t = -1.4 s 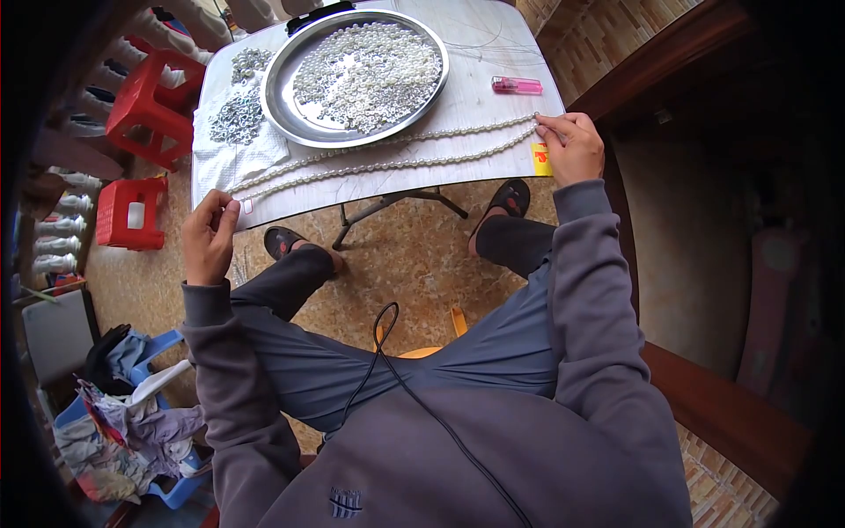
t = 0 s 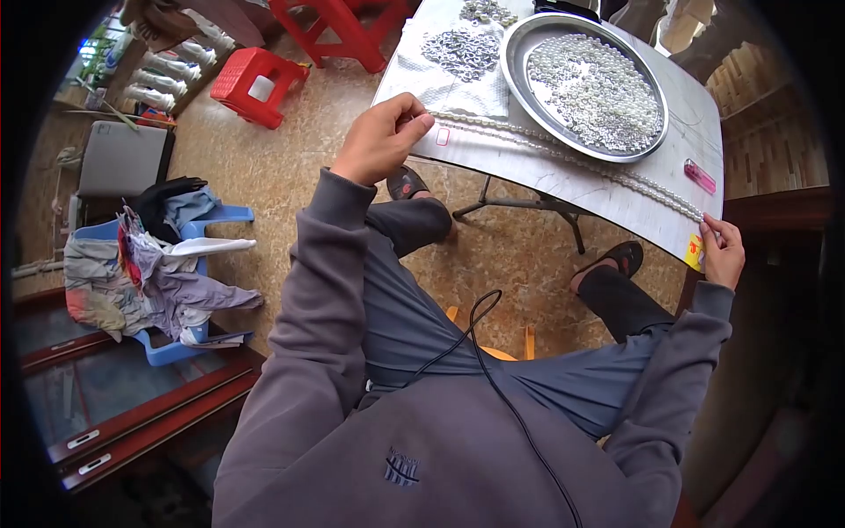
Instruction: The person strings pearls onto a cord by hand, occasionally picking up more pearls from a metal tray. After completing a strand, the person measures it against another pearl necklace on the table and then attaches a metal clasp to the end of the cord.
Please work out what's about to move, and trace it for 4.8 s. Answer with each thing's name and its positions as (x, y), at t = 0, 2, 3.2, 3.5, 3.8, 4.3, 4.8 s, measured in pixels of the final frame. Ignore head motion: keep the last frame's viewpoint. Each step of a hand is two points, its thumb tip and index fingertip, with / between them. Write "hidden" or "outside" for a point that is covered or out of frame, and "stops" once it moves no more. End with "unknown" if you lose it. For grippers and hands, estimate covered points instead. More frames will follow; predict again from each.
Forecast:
pearl strand on a cord: (581, 164) (578, 169) (579, 169) (580, 169) (601, 169) (602, 170) (595, 169)
right hand: (708, 227)/(709, 218) (709, 227)/(718, 224) (707, 219)/(709, 226) (706, 219)/(709, 226) (706, 218)/(710, 226) (707, 217)/(711, 229) (718, 228)/(719, 237)

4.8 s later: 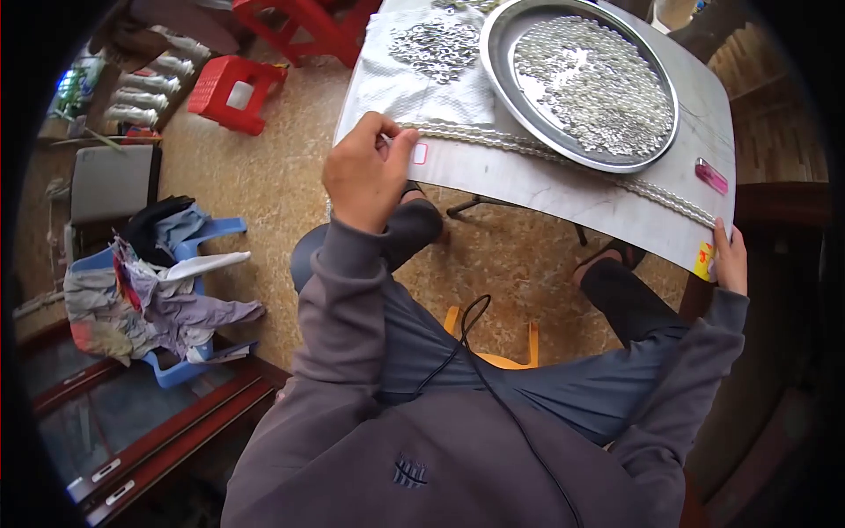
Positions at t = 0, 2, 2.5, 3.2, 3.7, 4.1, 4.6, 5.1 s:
pearl strand on a cord: (581, 169) (549, 164) (549, 164) (548, 163) (546, 165) (567, 200) (630, 422) (491, 367)
left hand: (411, 137)/(398, 144) (384, 143)/(370, 151) (383, 143)/(369, 150) (382, 143)/(369, 150) (384, 142)/(373, 151) (377, 212)/(376, 217) (462, 438)/(467, 450) (498, 312)/(509, 309)
right hand: (719, 219)/(720, 225) (716, 215)/(712, 222) (717, 216)/(713, 221) (717, 213)/(711, 220) (740, 217)/(730, 219) (812, 284)/(814, 267) (477, 455)/(471, 419) (523, 306)/(508, 304)

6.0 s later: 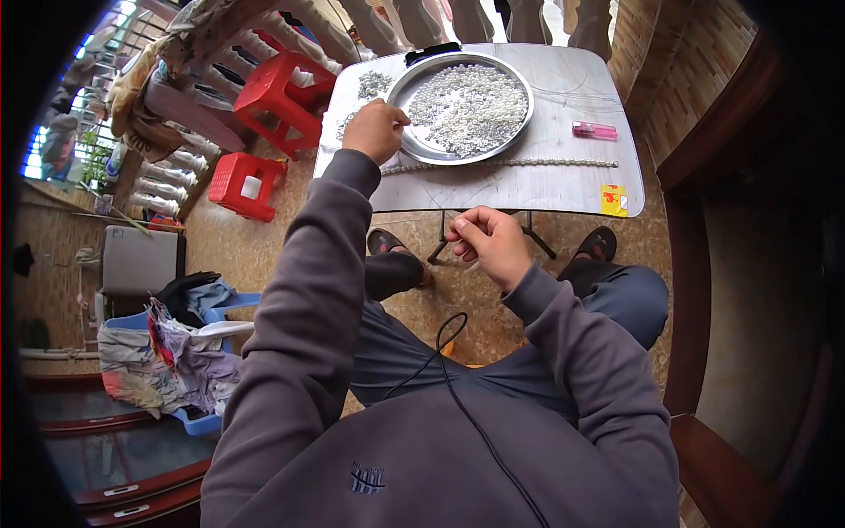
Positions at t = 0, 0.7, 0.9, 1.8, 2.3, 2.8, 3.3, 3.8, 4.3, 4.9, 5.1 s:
pearl strand on a cord: (467, 268) (472, 263) (470, 267) (461, 286) (446, 282) (447, 277) (445, 280) (445, 275) (445, 276) (436, 270) (446, 252)
left hand: (398, 125)/(406, 122) (425, 143)/(421, 146) (408, 149)/(407, 151) (445, 260)/(445, 256) (407, 240)/(405, 231) (412, 249)/(413, 232) (418, 256)/(416, 242) (428, 260)/(426, 249) (428, 261)/(426, 249) (427, 251)/(429, 248) (430, 233)/(433, 229)
right hand: (460, 222)/(455, 226) (465, 219)/(459, 222) (466, 219)/(459, 223) (451, 244)/(445, 236) (445, 260)/(439, 256) (445, 260)/(440, 256) (442, 262)/(438, 257) (442, 262)/(438, 260) (443, 263)/(438, 260) (442, 258)/(438, 254) (449, 247)/(447, 242)

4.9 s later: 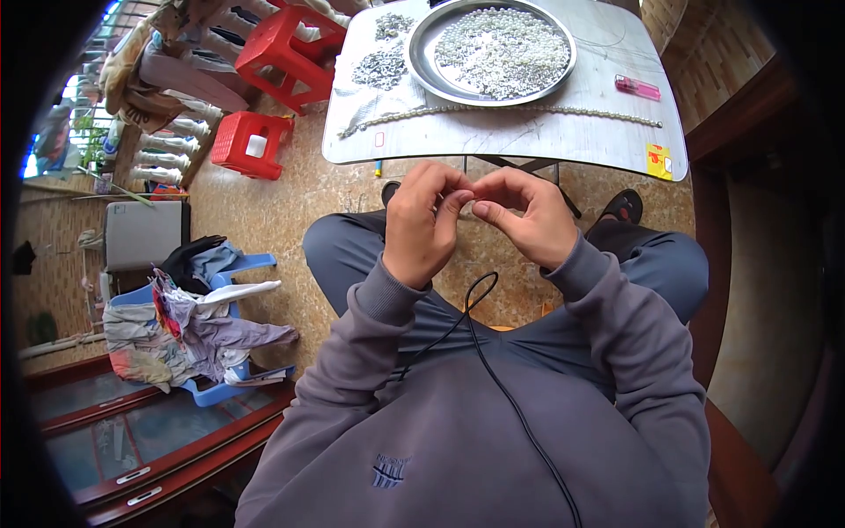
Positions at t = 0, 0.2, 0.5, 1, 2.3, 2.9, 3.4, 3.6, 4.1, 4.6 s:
pearl strand on a cord: (475, 218) (488, 198) (499, 203) (495, 200) (478, 215) (478, 216) (476, 215) (475, 211) (496, 203) (495, 200)
left hand: (465, 196)/(468, 193) (469, 175)/(474, 170) (439, 73)/(444, 65) (455, 66)/(459, 65) (464, 185)/(467, 170) (463, 193)/(470, 179) (460, 202)/(467, 194) (462, 191)/(470, 188) (429, 78)/(450, 71) (449, 83)/(466, 82)
right hand: (481, 205)/(477, 200) (491, 192)/(488, 186) (490, 183)/(489, 179) (492, 182)/(490, 179) (484, 200)/(483, 202) (487, 202)/(485, 204) (484, 202)/(477, 191) (483, 201)/(479, 191) (490, 184)/(489, 179) (493, 183)/(492, 176)

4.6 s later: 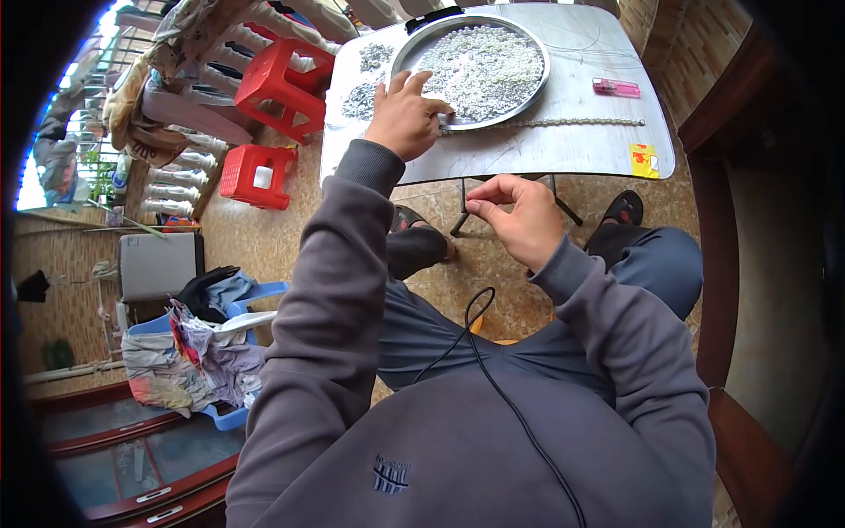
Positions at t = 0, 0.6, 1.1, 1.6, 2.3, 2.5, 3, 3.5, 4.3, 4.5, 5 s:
left hand: (432, 113)/(449, 110) (445, 125)/(446, 119) (456, 120)/(452, 109) (455, 127)/(447, 120) (433, 205)/(430, 191) (436, 210)/(434, 195) (448, 217)/(447, 202) (453, 218)/(451, 207) (424, 98)/(426, 95) (435, 98)/(437, 97) (421, 121)/(421, 121)

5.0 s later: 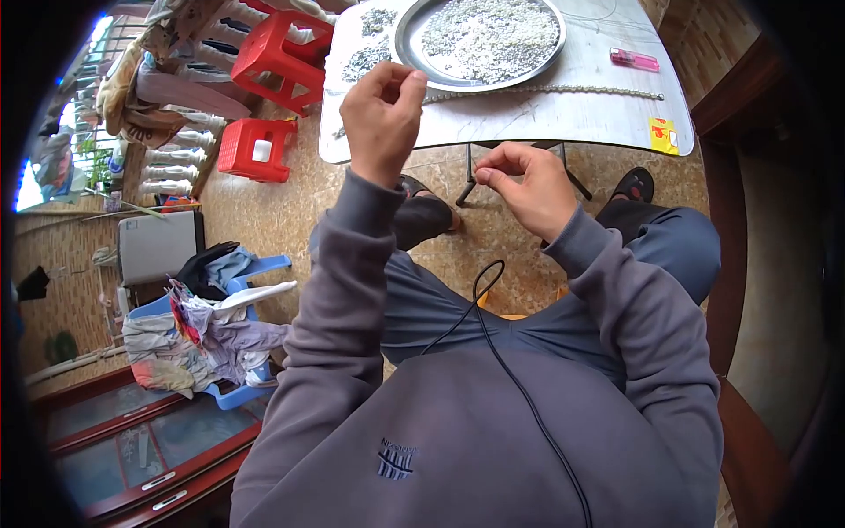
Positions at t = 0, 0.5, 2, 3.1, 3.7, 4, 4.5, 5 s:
pearl strand on a cord: (490, 194) (478, 209) (478, 220) (503, 246) (460, 220) (505, 242) (473, 208) (452, 195)
white pearl bead: (413, 71) (440, 173) hidden hidden hidden hidden hidden hidden
left hand: (426, 85)/(426, 85) (441, 176)/(439, 168) (462, 202)/(463, 196) (451, 215)/(460, 189) (432, 218)/(437, 211) (433, 214)/(441, 205) (437, 204)/(442, 196) (396, 180)/(398, 173)
right hand: (489, 177)/(484, 175) (480, 191)/(473, 188) (477, 207)/(472, 201) (463, 193)/(456, 203) (453, 207)/(450, 214) (456, 205)/(452, 209) (468, 187)/(451, 195) (464, 226)/(454, 228)

